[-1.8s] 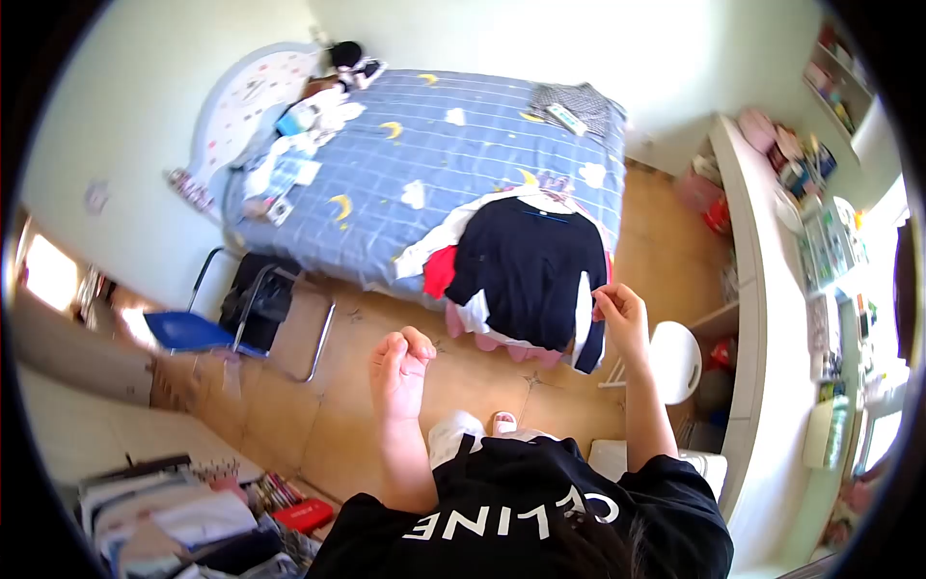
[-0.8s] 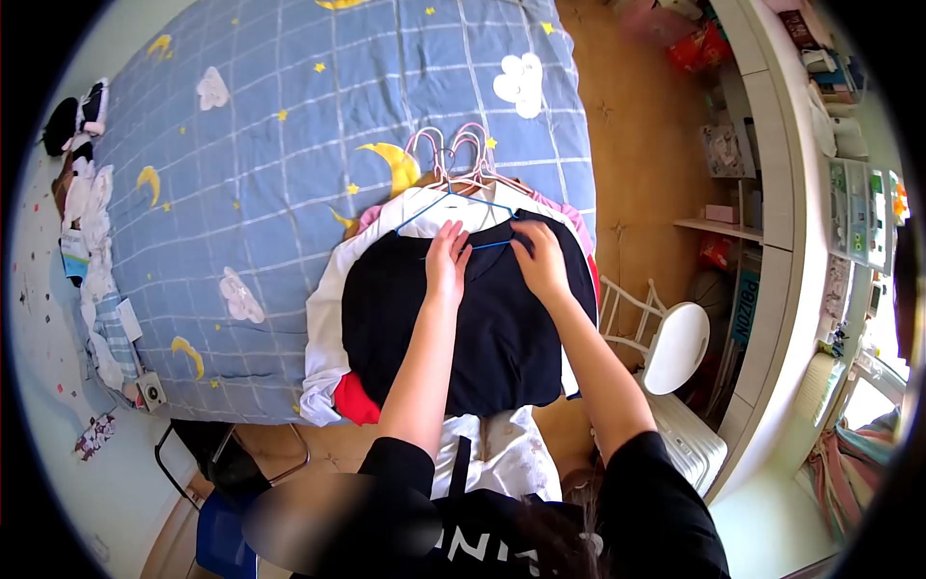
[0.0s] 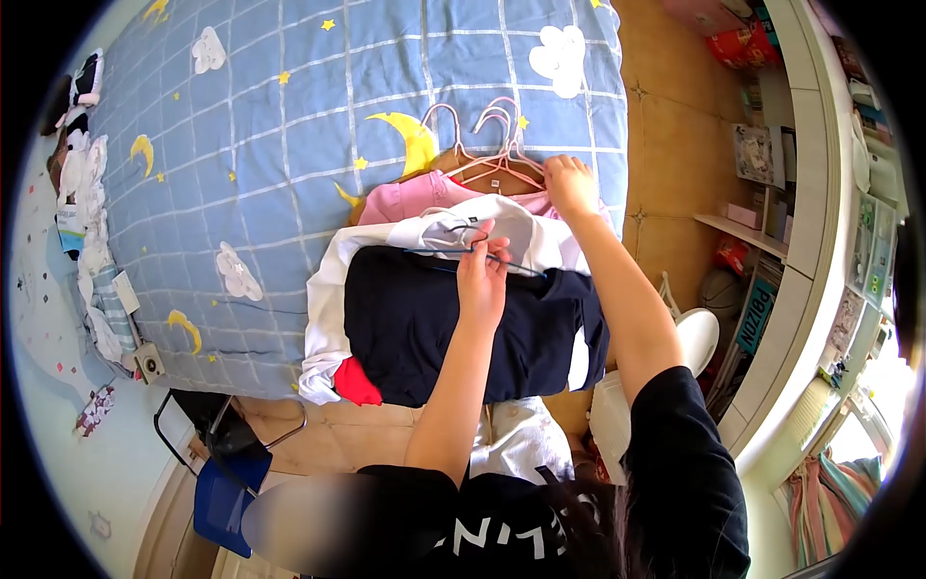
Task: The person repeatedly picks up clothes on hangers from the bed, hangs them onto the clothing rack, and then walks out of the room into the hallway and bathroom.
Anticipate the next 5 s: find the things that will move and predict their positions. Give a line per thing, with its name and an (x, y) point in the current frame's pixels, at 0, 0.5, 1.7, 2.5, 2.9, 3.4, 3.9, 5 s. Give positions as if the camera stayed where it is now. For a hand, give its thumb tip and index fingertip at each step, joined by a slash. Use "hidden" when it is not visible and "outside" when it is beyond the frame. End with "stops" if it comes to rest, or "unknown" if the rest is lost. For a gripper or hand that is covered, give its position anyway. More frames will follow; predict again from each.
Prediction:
navy long-sleeve top on blue hanger: (451, 327) (424, 357) outside outside outside outside outside outside
white collared shirt on hanger: (412, 240) (349, 282) (380, 568) outside outside outside outside outside
pink blouse on hanger: (456, 200) (520, 326) outside outside outside outside outside outside
left hand: (480, 240)/(489, 222) (487, 358)/(498, 330) outside outside outside outside outside outside
right hand: (548, 169)/(548, 167) (519, 385)/(521, 369) outside outside outside outside outside outside

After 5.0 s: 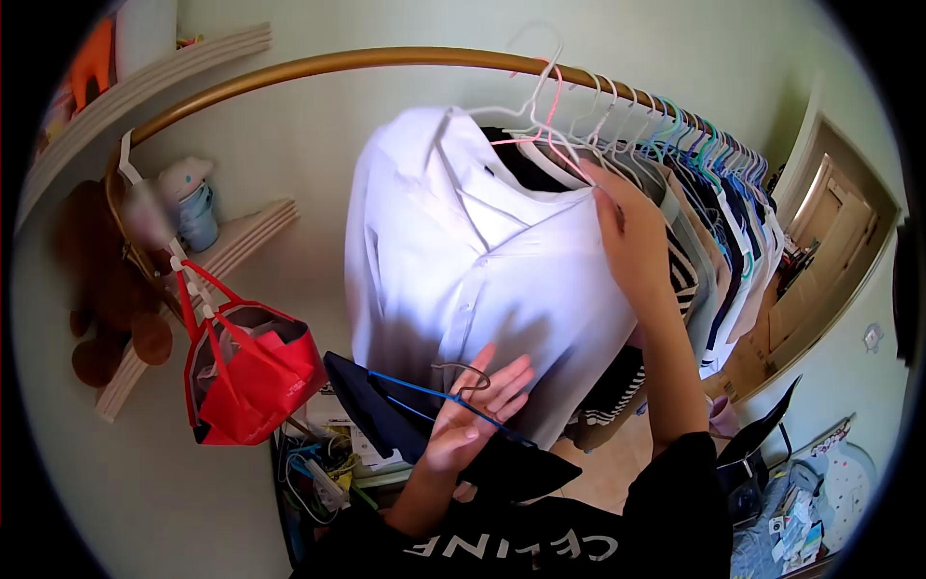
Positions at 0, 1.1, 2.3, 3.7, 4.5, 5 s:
navy long-sleeve top on blue hanger: (449, 441) (498, 370) (484, 328) stops
white collared shirt on hanger: (485, 282) (517, 250) stops
left hand: (480, 431)/(489, 346) (481, 416)/(489, 344) (674, 518)/(678, 508) unknown
right hand: (604, 193)/(592, 168) (623, 335)/(609, 302) (764, 553)/(770, 545) unknown

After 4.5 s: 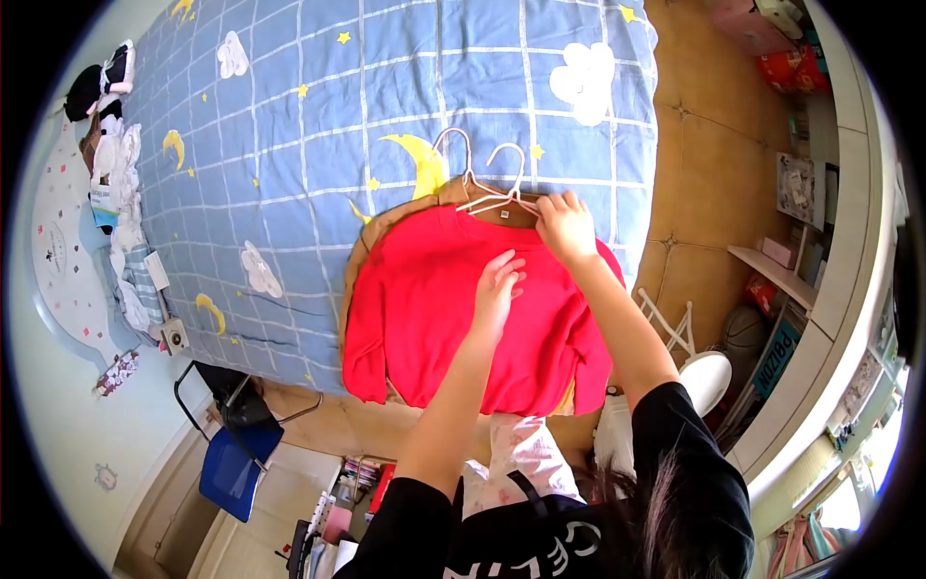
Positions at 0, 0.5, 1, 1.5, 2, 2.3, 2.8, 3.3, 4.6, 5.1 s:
red sweater on white hanger: (470, 307) (465, 335) (438, 360) (416, 395) (385, 509) outside outside outside outside outside
mustard yellow top on hanger: (550, 375) (544, 273) (498, 321) hidden hidden hidden outside outside outside outside
brown collared shirt on hanger: (434, 210) (447, 228) (451, 271) (413, 356) (367, 517) outside outside outside outside outside
left hand: (513, 273)/(511, 252) (501, 259)/(513, 249) (460, 340)/(472, 315) (442, 401)/(456, 379) (397, 553)/(403, 536) outside outside outside outside outside
right hand: (545, 219)/(544, 211) (514, 204)/(516, 198) (543, 270)/(547, 266) (526, 432)/(526, 414) (459, 556)/(455, 556) outside outside outside outside outside

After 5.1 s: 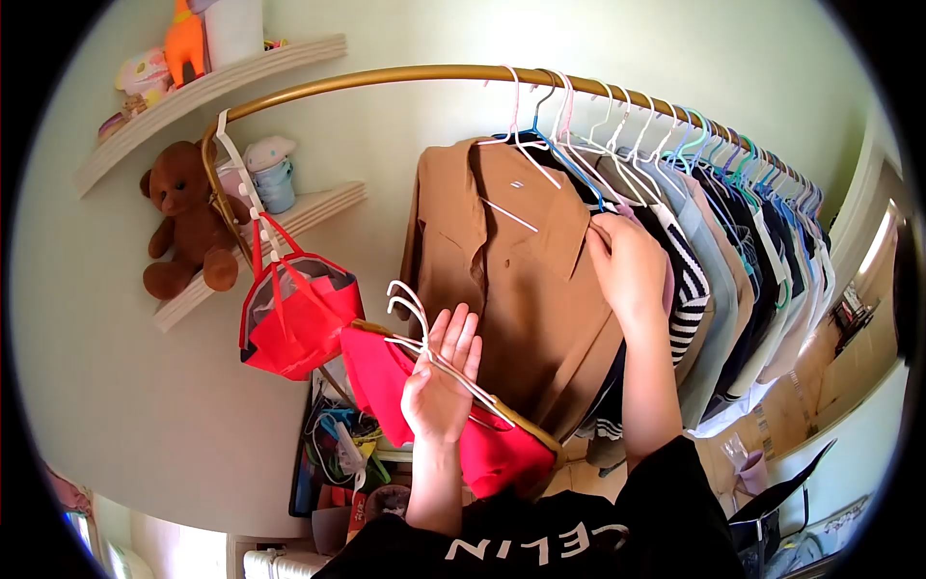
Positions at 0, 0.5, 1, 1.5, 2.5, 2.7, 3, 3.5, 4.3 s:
red sweater on white hanger: (456, 420) (421, 427) (430, 435) (424, 440) (459, 382) (468, 318) (464, 294) (454, 291) (454, 291)
mustard yellow top on hanger: (485, 398) (455, 394) (447, 363) (484, 283) (540, 300) stops
brown collared shirt on hanger: (514, 282) (469, 289) stops
left hand: (426, 368)/(448, 311) (406, 378)/(428, 319) (401, 395)/(434, 334) (387, 397)/(417, 340) (421, 393)/(441, 330) (397, 400)/(417, 335) (379, 409)/(401, 346) (486, 399)/(479, 363) (490, 504)/(491, 501)
right hand: (598, 228)/(599, 229) (500, 414)/(500, 399) (528, 380)/(532, 370) (548, 190)/(537, 169) (560, 362)/(541, 328) (570, 246)/(546, 207) (520, 205)/(515, 183) (483, 404)/(487, 386) (551, 513)/(551, 509)

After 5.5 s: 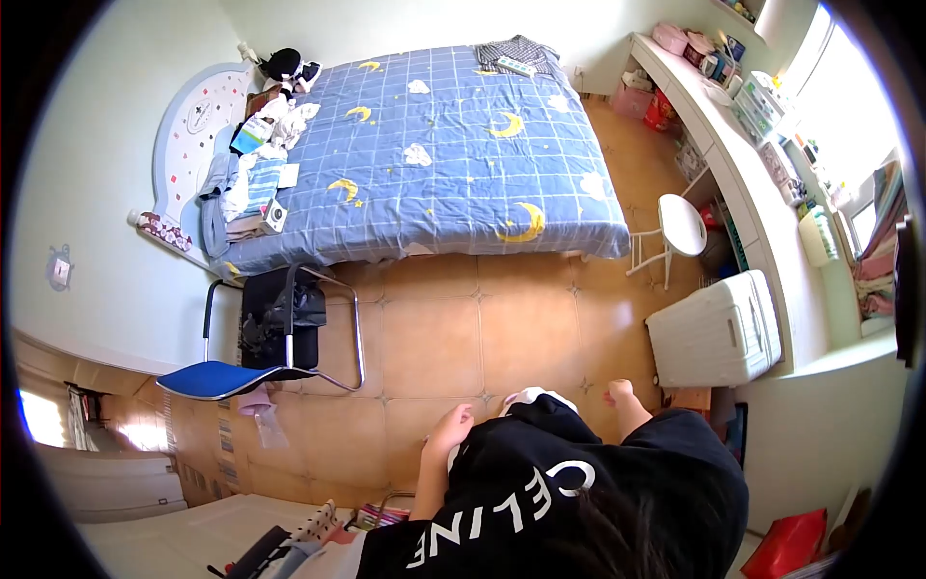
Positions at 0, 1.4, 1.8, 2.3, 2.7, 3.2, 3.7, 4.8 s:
left hand: (470, 418)/(467, 406) (266, 493)/(269, 489) (234, 507)/(238, 506) (147, 483)/(147, 480) (64, 421)/(60, 416) (43, 354)/(37, 352) (74, 270)/(73, 264) (121, 240)/(123, 240)
right hand: (607, 385)/(604, 388) (312, 292)/(310, 288) (148, 381)/(149, 383) (130, 413)/(132, 414) (121, 397)/(123, 398) (108, 338)/(109, 338) (173, 341)/(177, 341) (143, 208)/(144, 210)

